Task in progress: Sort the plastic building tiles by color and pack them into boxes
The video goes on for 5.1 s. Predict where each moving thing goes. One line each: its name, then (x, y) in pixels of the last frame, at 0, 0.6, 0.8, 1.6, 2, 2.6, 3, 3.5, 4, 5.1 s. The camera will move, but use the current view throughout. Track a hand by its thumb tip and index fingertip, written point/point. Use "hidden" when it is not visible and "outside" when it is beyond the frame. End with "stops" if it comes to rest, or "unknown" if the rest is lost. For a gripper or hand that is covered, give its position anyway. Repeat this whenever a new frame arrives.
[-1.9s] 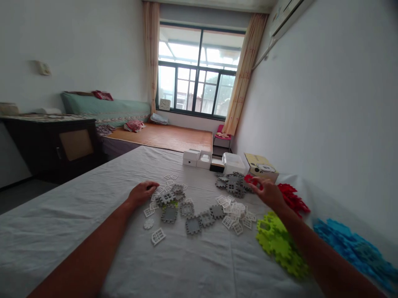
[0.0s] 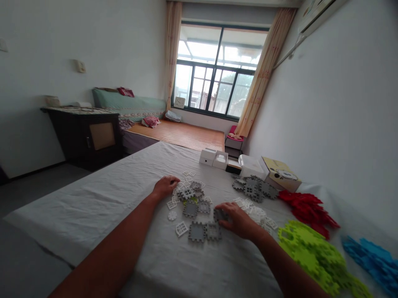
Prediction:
gray solid square tile: (190, 209) (190, 209) (190, 209) (190, 209) (190, 209) (190, 209) (190, 209) (199, 216) (211, 211) hidden
right hand: (222, 224)/(214, 212) (251, 179)/(251, 172) (223, 192)/(219, 186) (195, 210)/(193, 205) (216, 195)/(209, 188) (251, 176)/(253, 174) (236, 178)/(234, 177) (207, 215)/(201, 203) (214, 218)/(212, 205) (226, 191)/(224, 188)

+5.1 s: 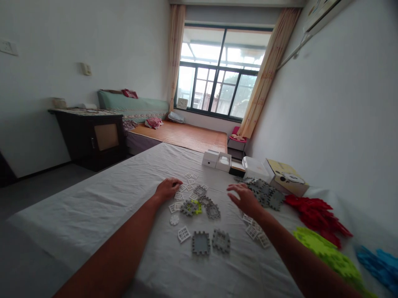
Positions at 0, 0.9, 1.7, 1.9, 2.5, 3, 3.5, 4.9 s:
lime green plastic tile: (197, 207) (197, 207) (200, 213) (200, 213) (199, 214) (199, 214) (199, 214) (207, 208)
right hand: (230, 194)/(228, 191) (202, 229)/(198, 216) (206, 226)/(201, 218) (206, 226)/(201, 219) (205, 225)/(201, 222) (206, 224)/(201, 223) (206, 224)/(201, 223) (216, 211)/(213, 210)

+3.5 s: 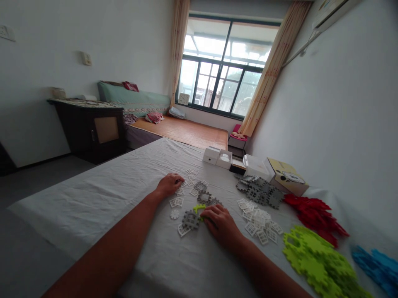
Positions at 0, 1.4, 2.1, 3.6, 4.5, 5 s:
lime green plastic tile: (199, 209) (207, 204) hidden hidden hidden hidden
gray open frame tile: (214, 202) (214, 202) (214, 202) (214, 202) (224, 208) (248, 179)
right hand: (206, 220)/(201, 218) (217, 208)/(213, 206) (269, 232)/(264, 227) (243, 193)/(242, 185) (215, 212)/(212, 202) (239, 187)/(239, 179)

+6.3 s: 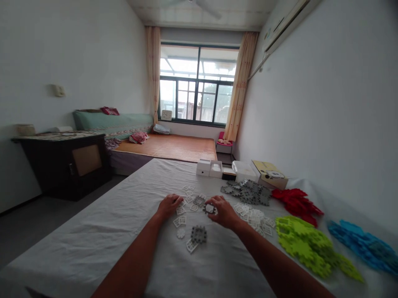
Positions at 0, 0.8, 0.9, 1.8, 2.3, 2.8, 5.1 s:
gray four-hole tile: (199, 234) (199, 234) (199, 234) (213, 214) hidden hidden hidden
gray toothed tile: (199, 200) (200, 205) (208, 200) hidden hidden hidden hidden
left hand: (182, 198)/(182, 203) (182, 198)/(183, 203) (183, 198)/(183, 203) (182, 199)/(183, 203) (183, 198)/(183, 204) (176, 190)/(180, 194) (207, 201)/(208, 204)
right hand: (213, 214)/(208, 203) (201, 209)/(198, 201) (210, 204)/(208, 195) (216, 220)/(210, 208) (206, 190)/(205, 187) (180, 207)/(178, 201) (253, 208)/(245, 201)

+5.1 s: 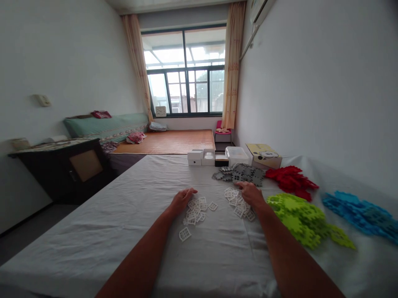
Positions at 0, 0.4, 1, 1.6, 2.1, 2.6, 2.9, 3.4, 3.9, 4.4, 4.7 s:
right hand: (244, 191)/(236, 185) (244, 186)/(237, 177) (219, 203)/(212, 200) (203, 214)/(196, 212) (227, 193)/(222, 191) (203, 211)/(199, 210) (224, 192)/(220, 190) (207, 209)/(200, 208) (228, 193)/(224, 190) (207, 212)/(201, 211) (216, 201)/(211, 199)

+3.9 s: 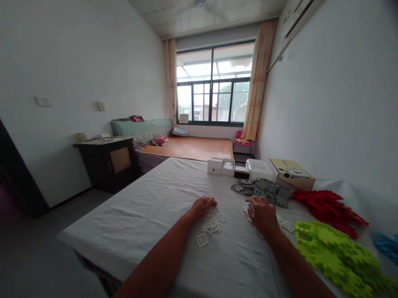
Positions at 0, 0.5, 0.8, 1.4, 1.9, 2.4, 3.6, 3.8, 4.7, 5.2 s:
right hand: (249, 206)/(244, 202) (226, 222)/(220, 219) (236, 212)/(230, 209) (219, 226)/(212, 221) (235, 208)/(230, 204) (225, 235)/(222, 225) (223, 224)/(220, 224) (238, 211)/(233, 209) (241, 210)/(236, 208) (222, 221)/(211, 210)

